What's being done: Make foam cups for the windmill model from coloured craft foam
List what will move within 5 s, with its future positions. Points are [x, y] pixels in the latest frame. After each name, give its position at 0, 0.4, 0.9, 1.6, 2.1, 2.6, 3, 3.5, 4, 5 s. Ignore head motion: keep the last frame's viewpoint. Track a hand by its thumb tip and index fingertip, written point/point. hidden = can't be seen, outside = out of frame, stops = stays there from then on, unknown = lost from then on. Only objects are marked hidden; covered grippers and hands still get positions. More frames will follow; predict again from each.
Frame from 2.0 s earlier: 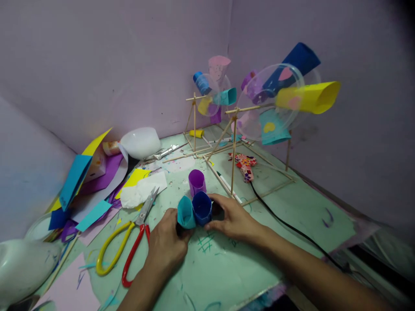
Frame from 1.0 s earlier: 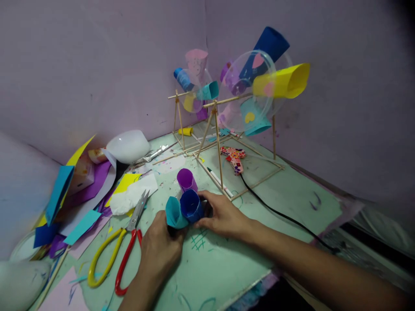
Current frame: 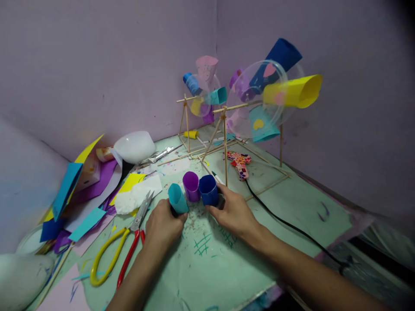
teal foam cup: [178, 200] [180, 198] [176, 200] [154, 208] [177, 211] [175, 222] [172, 216] [170, 219] [167, 215] [173, 218]
dark blue foam cup: [208, 190] [204, 191] [206, 192] [175, 162] stops
left hand: [184, 213]/[179, 210] [185, 210]/[179, 209] [186, 211]/[181, 206] [167, 226]/[166, 215] [174, 225]/[172, 211] [164, 223]/[169, 222] [159, 225]/[167, 222] [157, 232]/[167, 227] [182, 223]/[163, 194] [174, 230]/[169, 197]
right hand: [209, 207]/[209, 187] [206, 207]/[208, 187] [206, 206]/[208, 182] [168, 162]/[167, 143] [169, 227]/[170, 210] [175, 218]/[170, 216] [178, 218]/[171, 214] [180, 222]/[167, 226] [172, 226]/[166, 203] [172, 227]/[166, 214]

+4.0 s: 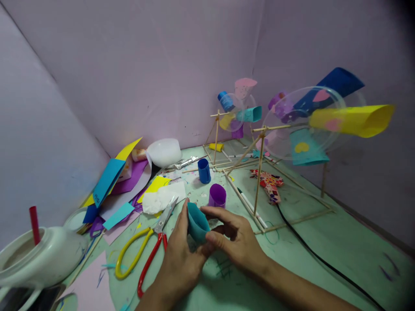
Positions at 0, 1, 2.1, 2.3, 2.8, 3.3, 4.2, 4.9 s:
teal foam cup: [197, 224] [205, 228] [207, 230] [204, 221] [198, 224] [199, 223] [210, 224] [208, 229]
left hand: [210, 236]/[192, 201] [205, 241]/[203, 206] [191, 229]/[197, 228] [198, 226]/[196, 213] [205, 238]/[194, 202] [202, 235]/[200, 206] [206, 238]/[204, 218] [200, 230]/[200, 243]
right hand: [203, 236]/[199, 211] [205, 238]/[198, 223] [206, 229]/[198, 227] [209, 217]/[199, 214] [205, 247]/[200, 200] [210, 232]/[208, 220] [205, 236]/[203, 218] [204, 230]/[206, 231]

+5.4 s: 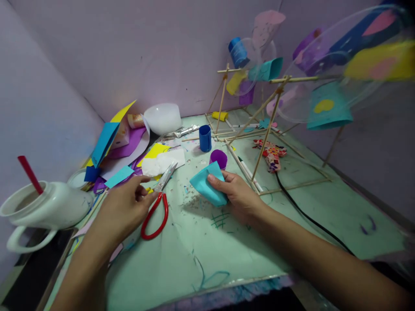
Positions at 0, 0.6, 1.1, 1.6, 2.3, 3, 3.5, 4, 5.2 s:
teal foam cup: [209, 184] [210, 188] [217, 174] [218, 178] [214, 186] [215, 186] [209, 195] [207, 196] [201, 194]
scissors with red and yellow handles: [158, 197] [155, 199] [161, 189] [172, 203] [176, 207] [174, 207] [178, 205] [177, 208] [144, 190]
left hand: [159, 189]/[154, 181] [153, 203]/[152, 185] [171, 192]/[174, 181] [166, 213]/[182, 188] [171, 208]/[183, 191] [167, 209]/[180, 196] [171, 208]/[184, 195] [167, 209]/[181, 201] [161, 196]/[156, 180]
right hand: [207, 177]/[206, 178] [206, 178]/[207, 180] [217, 167]/[215, 170] [216, 169]/[214, 171] [210, 179]/[208, 181] [211, 180]/[207, 181] [200, 189]/[198, 190] [200, 191]/[195, 189] [204, 186]/[201, 187]

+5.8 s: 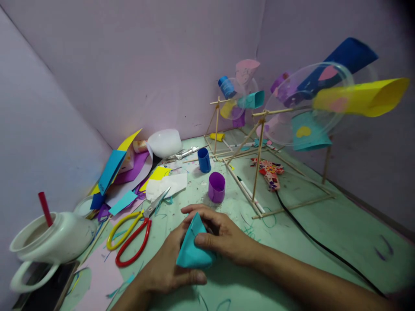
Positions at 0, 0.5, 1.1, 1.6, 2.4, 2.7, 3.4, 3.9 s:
teal foam cup: [194, 244] [193, 232] [201, 239] [195, 232] [185, 213] [193, 191] [198, 189] [199, 188]
left hand: [209, 281]/[209, 215] [206, 250]/[206, 228] [204, 248]/[207, 238] [208, 240]/[204, 235] [198, 220]/[193, 213] [202, 199]/[197, 192] stops
right hand: [195, 245]/[185, 227] [203, 254]/[193, 226] [209, 255]/[203, 240] [201, 244]/[201, 237] [217, 194]/[221, 168] [216, 201]/[216, 173] [214, 200]/[214, 178] [213, 202]/[213, 180]

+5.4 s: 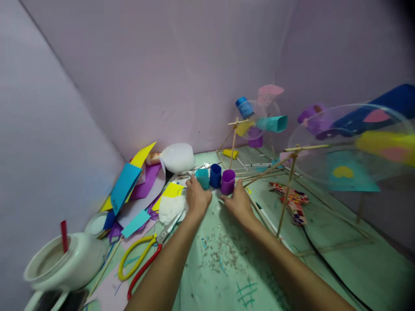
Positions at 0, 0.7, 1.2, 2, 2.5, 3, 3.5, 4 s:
large notched yellow foam sheet: [141, 156] [141, 156] [133, 161] [153, 105] [191, 293] outside outside [187, 286]
right hand: [222, 194]/[233, 177] [174, 184]/[175, 188] [134, 158]/[140, 157] [171, 111]/[174, 114] [229, 263]/[226, 247] [238, 275]/[232, 265] [234, 309]/[219, 285] outside/[233, 305]

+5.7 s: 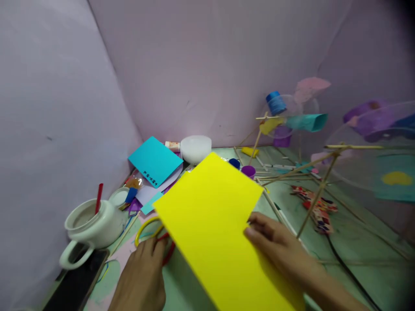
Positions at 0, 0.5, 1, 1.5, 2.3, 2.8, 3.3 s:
teal foam cup: [221, 171] [221, 171] [221, 171] [220, 173] outside [244, 306] [246, 202]
scissors with red and yellow handles: [156, 237] [152, 235] [146, 232] stops
large notched yellow foam sheet: [217, 229] [198, 239] [198, 242] [200, 239] [205, 235] stops
left hand: [157, 265]/[172, 243] [181, 244]/[176, 227] unknown
right hand: [244, 230]/[237, 225] [227, 240]/[216, 235] [249, 242]/[238, 241] [223, 173]/[218, 168] [258, 310]/[262, 299] outside/[269, 309] [258, 212]/[263, 207]

